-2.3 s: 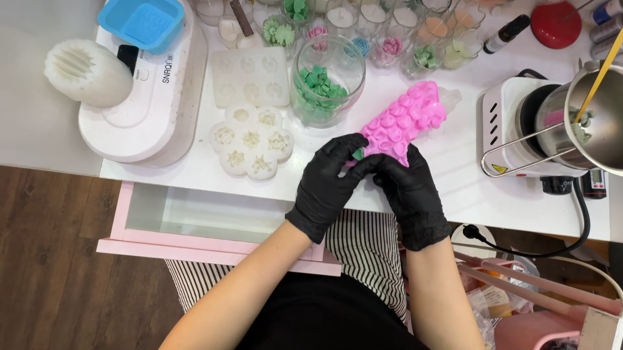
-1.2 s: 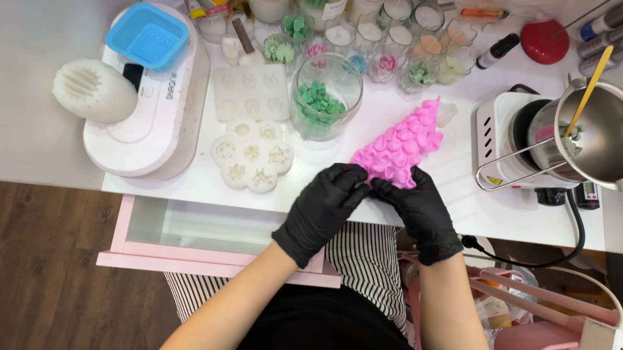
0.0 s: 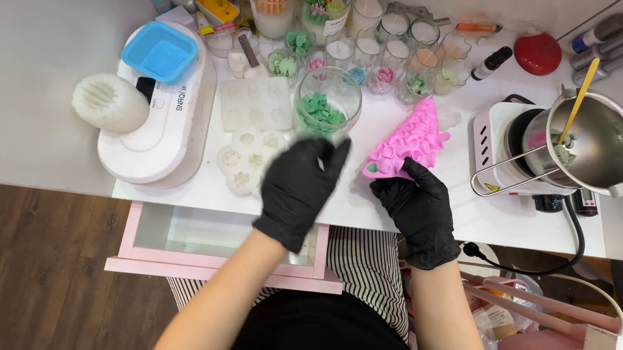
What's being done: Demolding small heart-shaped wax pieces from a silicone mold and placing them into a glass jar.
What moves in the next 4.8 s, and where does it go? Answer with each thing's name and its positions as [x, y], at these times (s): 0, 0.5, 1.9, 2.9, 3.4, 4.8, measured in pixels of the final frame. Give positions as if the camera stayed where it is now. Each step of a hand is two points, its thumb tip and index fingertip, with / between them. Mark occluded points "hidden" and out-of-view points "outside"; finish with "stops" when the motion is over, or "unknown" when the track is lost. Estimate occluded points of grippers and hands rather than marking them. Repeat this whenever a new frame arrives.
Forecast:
pink silicone heart mold: [409, 144] [398, 150] [395, 135] [388, 154] [385, 156] [401, 148]
left hand: [345, 149]/[333, 160] [354, 161]/[348, 157] [342, 160]/[346, 166] [354, 181]/[359, 177] [361, 186]/[338, 181] [362, 181]/[340, 174]
right hand: [413, 167]/[402, 162] [391, 190]/[404, 202] [365, 161]/[386, 134] [410, 198]/[415, 175] [396, 195]/[395, 190] [385, 181]/[382, 163]

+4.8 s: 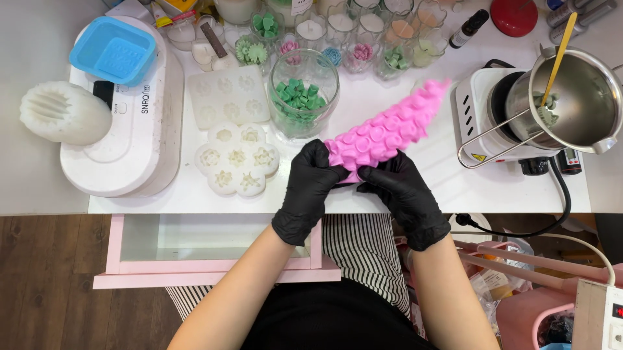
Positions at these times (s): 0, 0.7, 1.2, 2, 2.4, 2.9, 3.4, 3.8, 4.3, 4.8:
pink silicone heart mold: [382, 133] [376, 144] [375, 155] [374, 157] [373, 150] [373, 148] [372, 147] [375, 146] [373, 146] [368, 146]
left hand: [345, 172]/[322, 166] [356, 173]/[331, 166] [337, 184]/[341, 175] [342, 200]/[341, 160] [336, 179]/[331, 161] [333, 177]/[328, 163] [330, 174]/[334, 165] [327, 173]/[325, 160] [327, 168]/[321, 161] [328, 166]/[319, 161]
right hand: [368, 169]/[364, 151] [368, 181]/[371, 163] [388, 192]/[404, 163] [389, 187]/[417, 149] [367, 204]/[350, 189] [363, 207]/[337, 189] [361, 204]/[340, 181] [363, 198]/[344, 180] [358, 201]/[340, 167] [365, 195]/[355, 170]

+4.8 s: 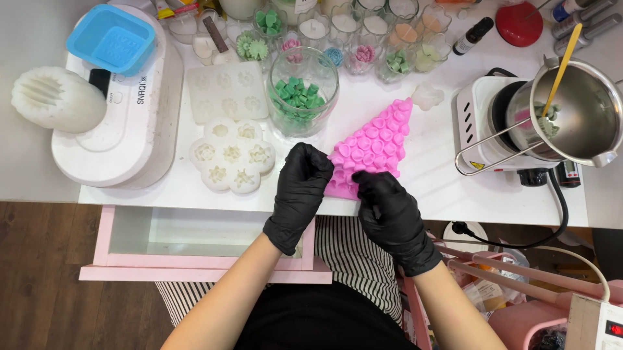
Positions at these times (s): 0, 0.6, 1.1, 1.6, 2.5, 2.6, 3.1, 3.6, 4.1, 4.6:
left hand: [332, 169]/[323, 163] [331, 169]/[319, 169] [350, 175]/[333, 151] [365, 164]/[352, 146] [362, 173]/[358, 146] [361, 172]/[359, 147] [360, 171]/[358, 146] [356, 166]/[353, 144] [368, 172]/[369, 155] [363, 168]/[364, 154]
right hand: [368, 200]/[359, 174] [374, 196]/[364, 180] [394, 195]/[398, 182] [395, 190]/[392, 179] [377, 180]/[378, 174] [380, 181]/[381, 172] [388, 172]/[388, 158] [393, 166]/[394, 145] [383, 173]/[390, 152] [379, 176]/[391, 139]

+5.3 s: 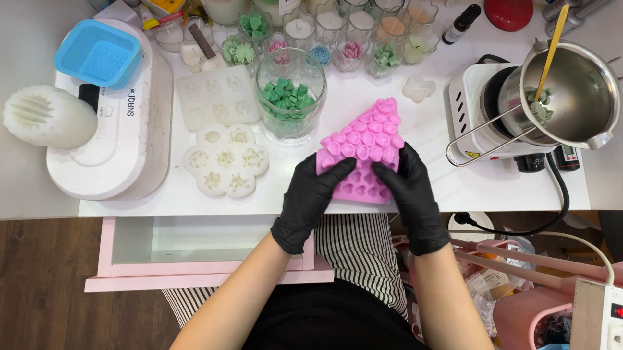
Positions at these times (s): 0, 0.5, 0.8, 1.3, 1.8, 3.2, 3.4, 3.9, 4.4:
left hand: [351, 165]/[353, 150] [349, 160]/[342, 144] [342, 162]/[339, 142] [327, 152]/[324, 136] [321, 163]/[331, 152] [338, 174]/[350, 139] [347, 174]/[352, 135] [341, 172]/[350, 140] [336, 170]/[347, 136]
right hand: [378, 167]/[385, 137] [381, 177]/[384, 155] [385, 168]/[385, 154] [379, 178]/[381, 163] [384, 175]/[385, 161] [387, 127]/[423, 83] [378, 167]/[377, 153] [350, 172]/[339, 157] [358, 174]/[342, 161]

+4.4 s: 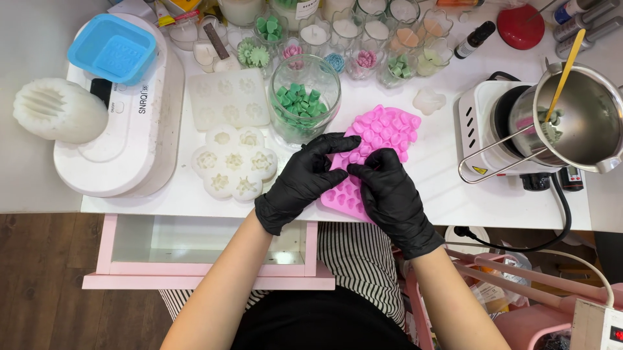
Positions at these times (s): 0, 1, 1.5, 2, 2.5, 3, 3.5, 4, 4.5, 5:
pink silicone heart mold: [371, 158] [365, 166] [361, 166] [359, 168] [359, 171] [357, 170] [353, 171] [351, 173] stops
left hand: [345, 177]/[359, 144] [343, 175]/[354, 132] [338, 176]/[350, 133] [336, 173]/[348, 131] [335, 181]/[347, 138] [334, 182]/[342, 136] [332, 183]/[340, 135] [329, 184]/[338, 135] [330, 184]/[339, 133] [332, 179]/[339, 120]
right hand: [365, 182]/[350, 168] [389, 182]/[385, 168] [377, 189]/[361, 175] [378, 194]/[362, 175] [365, 184]/[344, 152] [360, 183]/[353, 157] [364, 181]/[358, 160] [373, 179]/[364, 166] [372, 182]/[363, 166] [394, 173]/[377, 169]

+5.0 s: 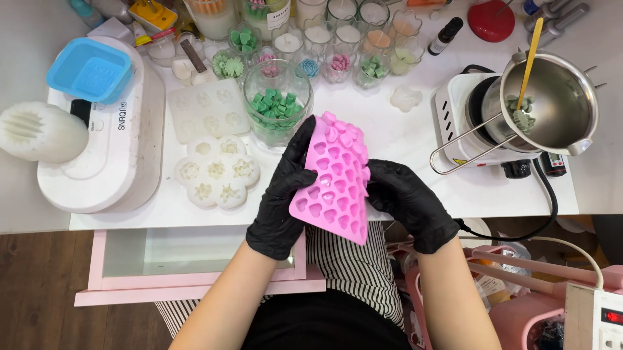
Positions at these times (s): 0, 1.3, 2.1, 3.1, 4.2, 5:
pink silicone heart mold: [333, 177] [348, 168] [347, 170] [351, 172] [348, 182] [349, 177]
left hand: [311, 180]/[317, 123] [342, 173]/[341, 148] [339, 173]/[337, 143] [337, 183]/[332, 140] [334, 181]/[333, 152] [339, 175]/[335, 152]
right hand: [377, 171]/[362, 169] [370, 175]/[369, 157] [360, 171]/[370, 140] [386, 166]/[383, 143] [381, 171]/[390, 158] [378, 173]/[373, 138]

